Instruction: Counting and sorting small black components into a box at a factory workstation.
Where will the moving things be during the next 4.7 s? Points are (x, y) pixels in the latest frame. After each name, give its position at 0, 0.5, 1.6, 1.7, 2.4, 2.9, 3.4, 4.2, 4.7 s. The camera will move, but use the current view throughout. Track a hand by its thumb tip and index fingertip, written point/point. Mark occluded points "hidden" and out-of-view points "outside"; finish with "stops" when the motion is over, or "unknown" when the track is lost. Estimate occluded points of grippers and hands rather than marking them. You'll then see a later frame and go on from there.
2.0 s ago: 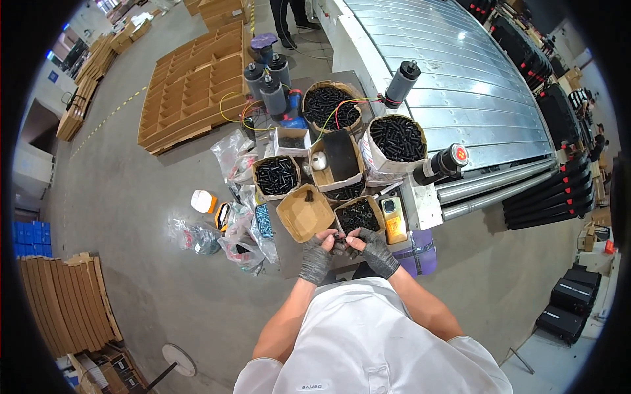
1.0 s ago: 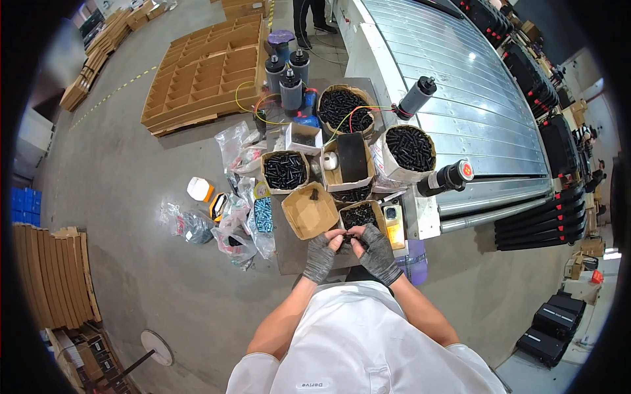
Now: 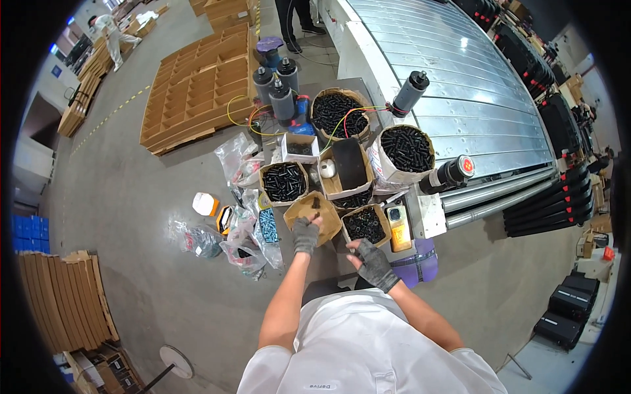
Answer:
handful of small black bolts: (312, 219) (312, 205) hidden hidden hidden hidden hidden hidden hidden
handful of small black bolts: hidden hidden hidden (285, 186) (295, 234) (331, 264) (352, 247) (359, 240) (362, 239)
left hand: (319, 221)/(314, 217) (318, 207)/(310, 205) (292, 193)/(286, 188) (294, 192)/(289, 188) (303, 227)/(302, 225) (333, 260)/(334, 257) (353, 242)/(355, 241) (357, 238)/(359, 239) (357, 237)/(359, 238)
right hand: (351, 258)/(351, 246) (372, 269)/(372, 262) (381, 269)/(381, 264) (380, 267)/(381, 262) (355, 236)/(352, 222) (359, 227)/(360, 223) (374, 229)/(370, 229) (373, 232)/(368, 230) (373, 235)/(367, 233)

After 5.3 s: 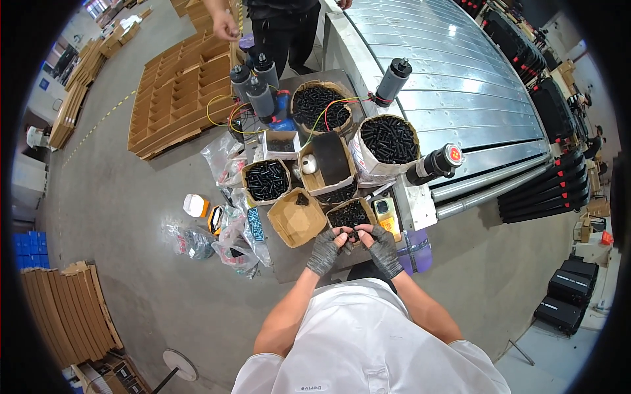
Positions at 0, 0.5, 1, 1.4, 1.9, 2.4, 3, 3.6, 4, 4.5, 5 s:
handful of small black bolts: (351, 235) (350, 237) (350, 236) (350, 238) (346, 244) (327, 259) (328, 260) (339, 245) (346, 242) stops
left hand: (346, 235)/(351, 232) (346, 234)/(349, 232) (347, 233)/(351, 232) (346, 235)/(350, 231) (341, 241)/(342, 237) (328, 253)/(329, 249) (330, 254)/(331, 250) (337, 243)/(339, 239) (342, 243)/(344, 240) (343, 242)/(346, 238) (343, 239)/(345, 234)
right hand: (361, 234)/(358, 230) (359, 239)/(358, 233) (356, 243)/(358, 238) (357, 241)/(360, 238) (358, 250)/(359, 247) (353, 232)/(355, 228) (346, 225)/(348, 221) (357, 230)/(355, 229) (355, 236)/(352, 235) (355, 237)/(350, 234) (354, 236)/(351, 230)

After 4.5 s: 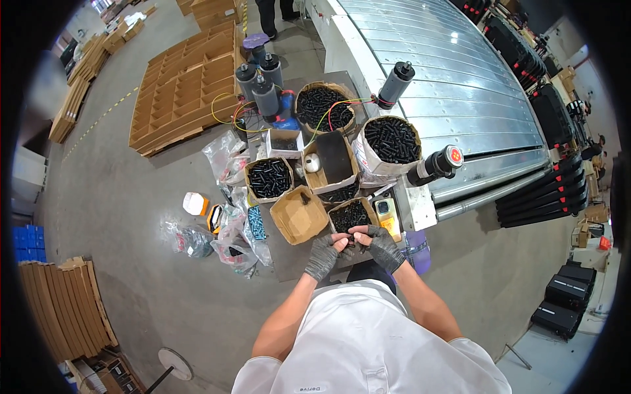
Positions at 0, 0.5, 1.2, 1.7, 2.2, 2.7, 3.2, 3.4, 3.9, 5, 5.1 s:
handful of small black bolts: (350, 238) (349, 237) (344, 237) (319, 235) (300, 209) (295, 202) (306, 199) (306, 199) hidden hidden hidden
left hand: (345, 241)/(347, 237) (344, 237)/(346, 232) (342, 236)/(344, 228) (323, 234)/(320, 221) (303, 207)/(299, 203) (304, 203)/(296, 201) (324, 249)/(322, 246) (358, 280)/(357, 278) (494, 300)/(493, 303) (581, 225)/(579, 223) (584, 216)/(583, 214)
right hand: (357, 235)/(351, 233) (356, 234)/(353, 229) (349, 237)/(348, 230) (330, 229)/(327, 224) (324, 218)/(320, 208) (359, 261)/(358, 256) (386, 274)/(385, 272) (418, 276)/(411, 277) (505, 328)/(507, 314) (505, 311)/(502, 312) (505, 309)/(503, 310)

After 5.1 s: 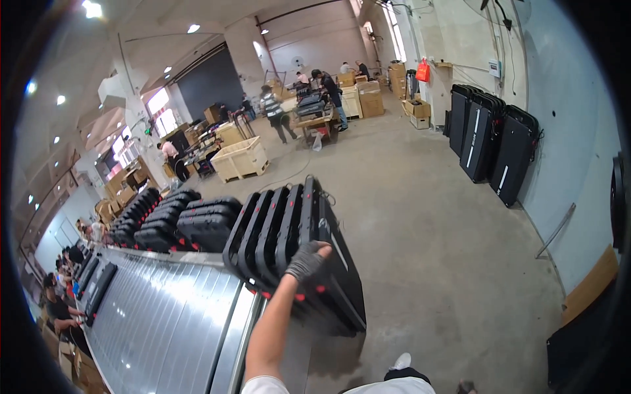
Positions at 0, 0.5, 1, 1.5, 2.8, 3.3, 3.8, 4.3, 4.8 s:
black walking treadmill deck: (335, 261) (331, 252) (338, 262) (346, 299) outside outside outside outside (176, 376)
left hand: (329, 250)/(328, 245) (317, 190)/(310, 183) (323, 193)/(319, 191) (335, 281)/(323, 258) outside unknown
right hand: (459, 381)/(459, 386) (461, 311)/(457, 321) (427, 261)/(428, 265) (364, 263)/(356, 259) (356, 344)/(350, 342) outside/(230, 391) (176, 368)/(172, 362) (262, 355)/(267, 370) (192, 343)/(193, 348)

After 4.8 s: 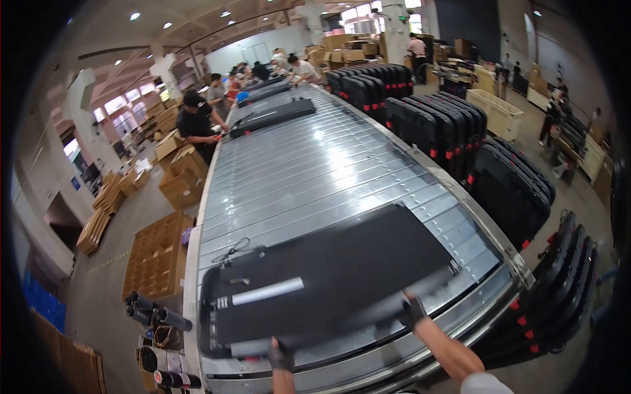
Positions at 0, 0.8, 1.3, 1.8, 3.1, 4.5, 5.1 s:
black walking treadmill deck: (325, 286) (301, 207) stops
black walking treadmill deck: (572, 310) (572, 310) (557, 315) (549, 314) outside outside (330, 360)
left hand: (272, 337)/(281, 331) (530, 337)/(534, 329) (593, 269)/(597, 255) (586, 256)/(582, 252) outside (180, 380)/(179, 377) outside
right hand: (405, 290)/(397, 294) outside outside unknown

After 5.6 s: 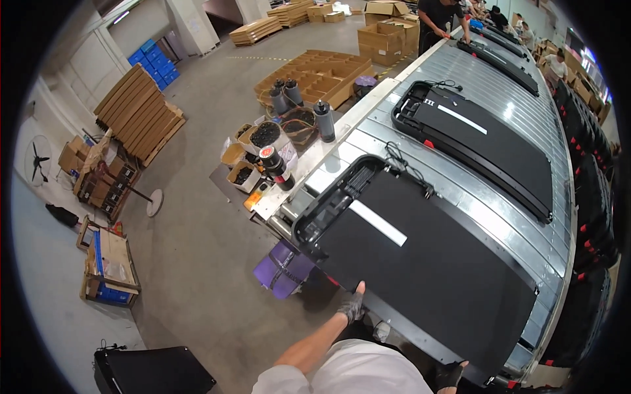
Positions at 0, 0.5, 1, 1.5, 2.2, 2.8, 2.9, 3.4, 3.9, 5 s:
black walking treadmill deck: (419, 264) (436, 247) (425, 247) stops
handful of small black bolts: hidden hidden hidden hidden hidden hidden hidden hidden (251, 137) (222, 169)
left hand: (361, 280)/(362, 288) (363, 268)/(361, 277) (359, 306)/(359, 307) (250, 320)/(249, 316) (196, 246)/(197, 244) (215, 169)/(218, 167) (221, 161)/(223, 159) (246, 140)/(253, 137) (249, 141)/(252, 138) (222, 169)/(227, 170)
right hand: (469, 358)/(456, 349) (470, 338)/(456, 331) (447, 345)/(435, 347) (317, 314)/(319, 317) (229, 204)/(232, 198) (243, 191)/(252, 181) (243, 191)/(252, 182) (246, 192)/(249, 188) (247, 188)/(249, 185) (239, 176)/(241, 173)

